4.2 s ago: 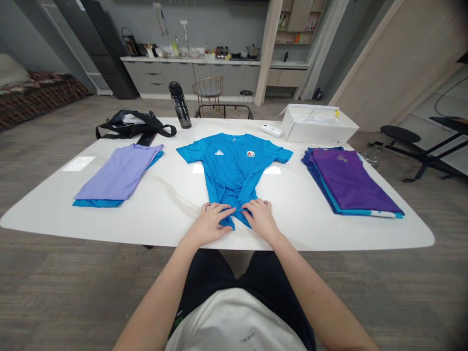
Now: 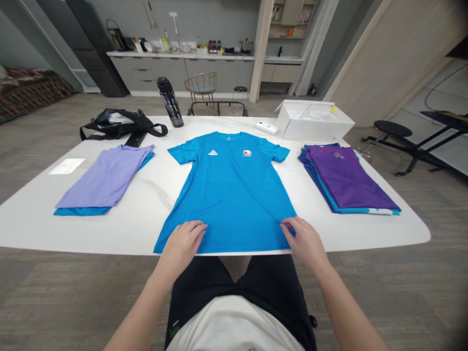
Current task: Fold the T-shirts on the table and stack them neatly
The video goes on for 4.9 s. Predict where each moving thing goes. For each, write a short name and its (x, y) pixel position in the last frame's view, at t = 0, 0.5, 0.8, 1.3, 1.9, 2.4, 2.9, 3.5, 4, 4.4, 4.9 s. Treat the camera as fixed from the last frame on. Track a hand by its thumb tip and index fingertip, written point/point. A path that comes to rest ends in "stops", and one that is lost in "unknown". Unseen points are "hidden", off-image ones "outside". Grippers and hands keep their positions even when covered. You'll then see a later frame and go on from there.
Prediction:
blue T-shirt with chest logos: (232, 191) (234, 191) (234, 193) (233, 193) (232, 183) (232, 179) (234, 179) (239, 181) (237, 184) stops
left hand: (204, 233)/(208, 227) (218, 194)/(214, 183) (218, 186)/(213, 176) (217, 150)/(210, 144) (220, 140)/(213, 136) (223, 136)/(219, 134) (227, 134)/(221, 130) (232, 141)/(221, 138) (231, 148)/(224, 143) (230, 161)/(226, 154) (230, 186)/(228, 175)
right hand: (283, 225)/(282, 226) (261, 190)/(263, 182) (259, 183)/(263, 177) (247, 148)/(252, 145) (243, 139)/(249, 136) (240, 134)/(243, 135) (239, 131)/(243, 130) (264, 136)/(271, 137) (263, 140)/(267, 137) (241, 161)/(244, 155) (252, 180)/(256, 171)

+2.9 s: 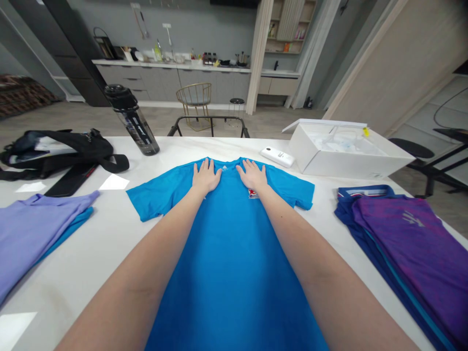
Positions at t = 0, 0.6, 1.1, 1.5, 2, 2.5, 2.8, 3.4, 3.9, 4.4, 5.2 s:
blue T-shirt with chest logos: (232, 244) (240, 248) (236, 262) (232, 284) (234, 297) (230, 309) (229, 308) (223, 280) (227, 266) stops
left hand: (220, 169)/(211, 161) (227, 182)/(212, 173) (225, 198)/(216, 185) (225, 228)/(217, 208) (225, 310)/(221, 268) outside/(197, 324) (186, 341)/(174, 287) (160, 197)/(153, 187) (160, 187)/(152, 179) (136, 188)/(134, 183) (160, 192)/(159, 183)
right hand: (238, 165)/(244, 161) (277, 174)/(284, 171) (277, 183)/(280, 175) (244, 227)/(248, 209) (269, 287)/(272, 252) (284, 329)/(285, 281) (272, 303)/(272, 261) (248, 230)/(251, 211) stops

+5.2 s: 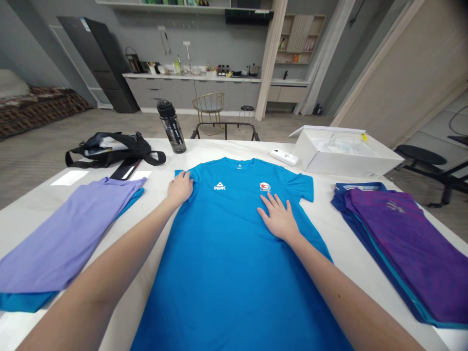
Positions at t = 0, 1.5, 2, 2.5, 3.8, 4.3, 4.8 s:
blue T-shirt with chest logos: (240, 242) (247, 258) (252, 271) (253, 280) (248, 266) stops
left hand: (191, 179)/(190, 173) (232, 268)/(235, 246) outside outside outside outside outside
right hand: (259, 209)/(261, 196) (274, 267)/(273, 242) outside outside outside outside outside

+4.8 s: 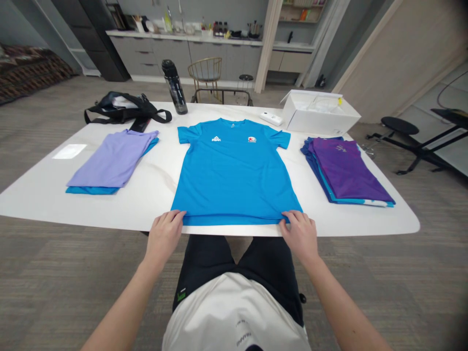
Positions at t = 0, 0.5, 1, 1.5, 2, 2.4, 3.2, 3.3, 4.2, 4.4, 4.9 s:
left hand: (181, 220)/(186, 213) (175, 221)/(181, 213) (174, 225)/(180, 223) (179, 221)/(184, 219) (202, 176)/(203, 170) (196, 144)/(197, 140) (185, 126)/(186, 128) (188, 124)/(188, 125) (212, 116)/(212, 116) (194, 119)/(192, 122) (177, 125)/(176, 126)
right hand: (286, 218)/(283, 214) (295, 218)/(292, 213) (299, 223)/(294, 221) (292, 221)/(292, 216) (272, 173)/(272, 171) (273, 143)/(274, 144) (289, 132)/(289, 133) (286, 129)/(286, 130) (249, 117)/(249, 116) (232, 120)/(231, 120) (201, 120)/(202, 121)

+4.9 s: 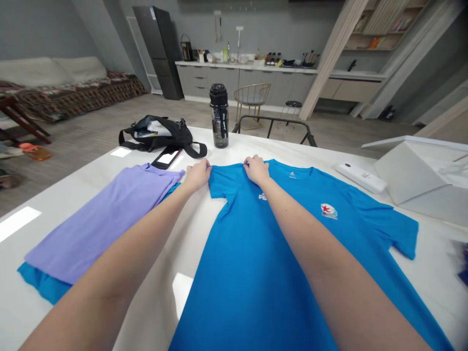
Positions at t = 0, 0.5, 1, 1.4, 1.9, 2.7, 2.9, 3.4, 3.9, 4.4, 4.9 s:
blue T-shirt with chest logos: (285, 249) (284, 252) (287, 274) (290, 276) (287, 274) (293, 279) (297, 292) (311, 326) outside outside outside
left hand: (210, 168)/(209, 168) (212, 174)/(214, 167) (210, 198)/(216, 199) (218, 191)/(222, 192) (285, 201)/(278, 188) (297, 217)/(292, 197) (298, 250)/(294, 226) outside/(305, 348) outside outside outside
right hand: (245, 164)/(245, 164) (241, 171)/(241, 169) (232, 212)/(231, 200) (238, 212)/(236, 202) (375, 210)/(367, 208) (391, 220)/(385, 210) (343, 256)/(333, 237) outside outside outside outside

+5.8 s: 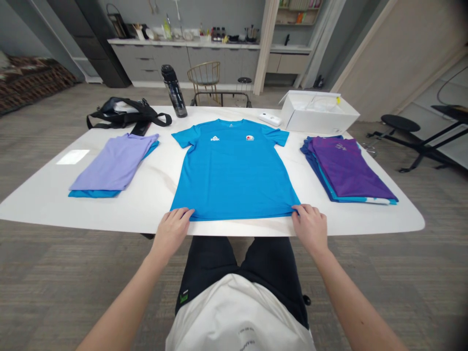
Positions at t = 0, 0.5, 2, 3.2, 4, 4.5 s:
blue T-shirt with chest logos: (233, 168) (233, 169) (233, 175) (234, 177) (237, 174) (234, 170)
left hand: (187, 219)/(196, 212) (177, 220)/(185, 213) (168, 228)/(175, 224) (214, 203)/(216, 193) (244, 127)/(245, 129) (255, 125)/(255, 126)
right hand: (297, 212)/(293, 209) (307, 211)/(305, 207) (304, 232)/(299, 230) (272, 196)/(270, 195) (285, 136)/(284, 136) (290, 132)/(290, 135)

